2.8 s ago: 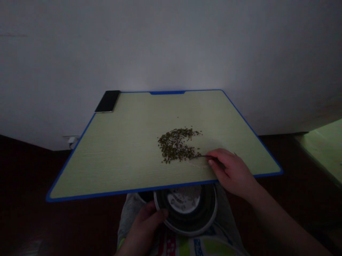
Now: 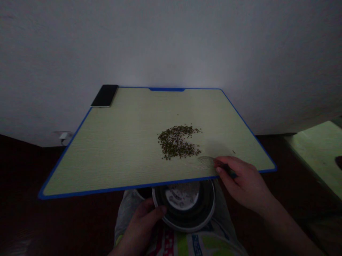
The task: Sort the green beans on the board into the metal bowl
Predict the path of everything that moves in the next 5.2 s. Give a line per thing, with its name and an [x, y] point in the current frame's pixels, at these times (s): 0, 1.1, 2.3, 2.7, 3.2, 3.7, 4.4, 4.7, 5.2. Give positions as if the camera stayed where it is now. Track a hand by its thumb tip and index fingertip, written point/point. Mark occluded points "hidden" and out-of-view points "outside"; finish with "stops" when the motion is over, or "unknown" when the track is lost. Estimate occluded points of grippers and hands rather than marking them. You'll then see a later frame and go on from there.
metal fork: [216, 162] [197, 169] [209, 163] [205, 156] [203, 155] [203, 157] [196, 164] [190, 167] [188, 173]
left hand: [168, 208]/[171, 199] [168, 210]/[172, 198] [167, 208]/[165, 183] [167, 207]/[164, 183] [166, 207]/[164, 183] stops
right hand: [218, 168]/[213, 165] [199, 173]/[192, 171] [213, 167]/[206, 163] [209, 162]/[203, 158] [207, 159]/[200, 156] [207, 162]/[201, 159] [200, 168]/[192, 167] [193, 171]/[185, 169] [191, 176]/[184, 176]

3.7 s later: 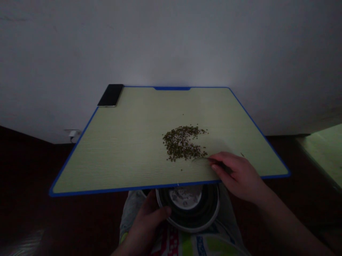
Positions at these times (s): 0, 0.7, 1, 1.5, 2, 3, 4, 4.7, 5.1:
metal fork: [209, 159] [202, 167] [196, 170] [194, 175] [195, 181] [194, 171] [207, 159] [204, 156] [203, 160]
right hand: [214, 165]/[208, 161] [206, 171]/[198, 169] [199, 174]/[191, 172] [197, 179]/[190, 179] [203, 184]/[194, 185] [199, 174]/[191, 172] [213, 165]/[207, 161] [210, 161]/[203, 159] [208, 165]/[202, 163]

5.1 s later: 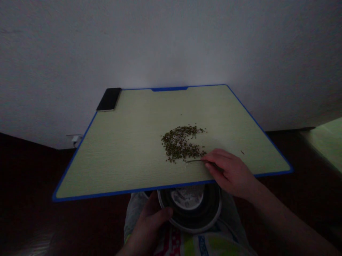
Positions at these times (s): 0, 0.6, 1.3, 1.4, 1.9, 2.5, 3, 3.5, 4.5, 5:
metal fork: [202, 160] [200, 159] [202, 159] [202, 161] [197, 157] [194, 158] [193, 157] [192, 161] [191, 166] [193, 162]
right hand: [207, 165]/[201, 163] [204, 164]/[198, 161] [208, 164]/[201, 161] [206, 164]/[199, 162] [203, 163]/[196, 161] [200, 162]/[193, 160] [198, 161]/[191, 158] [197, 163]/[190, 162] [195, 171]/[188, 168] [197, 166]/[190, 163]

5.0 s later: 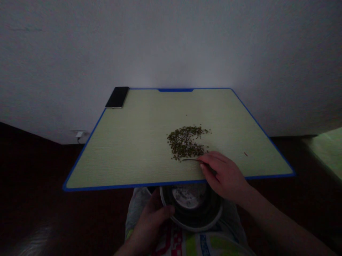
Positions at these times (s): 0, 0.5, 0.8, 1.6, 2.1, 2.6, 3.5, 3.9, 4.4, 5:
metal fork: [198, 160] [201, 159] [196, 161] [195, 178] [200, 187] [227, 165] [230, 148] [233, 147] [234, 141] [221, 131]
right hand: [202, 165]/[195, 161] [205, 164]/[197, 161] [201, 165]/[193, 163] [201, 181]/[192, 180] [211, 190]/[197, 190] [231, 171]/[226, 167] [233, 154]/[227, 143] [236, 153]/[231, 143] [235, 147]/[232, 137] [223, 134]/[221, 126]

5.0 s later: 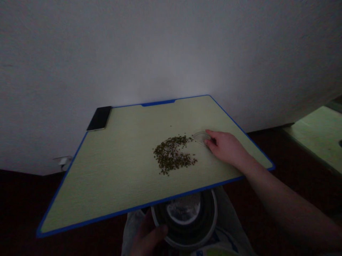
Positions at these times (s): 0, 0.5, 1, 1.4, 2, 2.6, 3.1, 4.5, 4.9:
metal fork: [205, 137] [197, 142] [194, 147] [194, 149] [197, 149] [194, 157] [204, 161] [210, 155] [212, 159]
right hand: [206, 139]/[205, 131] [197, 145]/[194, 136] [197, 152]/[192, 142] [196, 154]/[189, 145] [198, 153]/[191, 145] [200, 161]/[189, 156] [212, 166]/[201, 158] [217, 161]/[206, 153] [218, 164]/[208, 157]

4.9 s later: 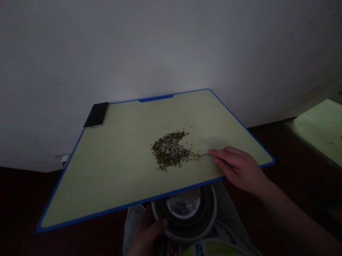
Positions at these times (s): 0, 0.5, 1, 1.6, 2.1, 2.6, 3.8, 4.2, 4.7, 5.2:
metal fork: [211, 154] [206, 152] [202, 153] [205, 151] [203, 150] [203, 154] [200, 154] [198, 155] [196, 154] [194, 154]
right hand: [217, 160]/[207, 152] [213, 158]/[203, 150] [208, 158]/[198, 152] [211, 157]/[202, 150] [209, 155]/[200, 148] [210, 158]/[200, 152] [207, 159]/[197, 153] [205, 160]/[194, 153] [202, 159]/[192, 153] [200, 159]/[190, 153]

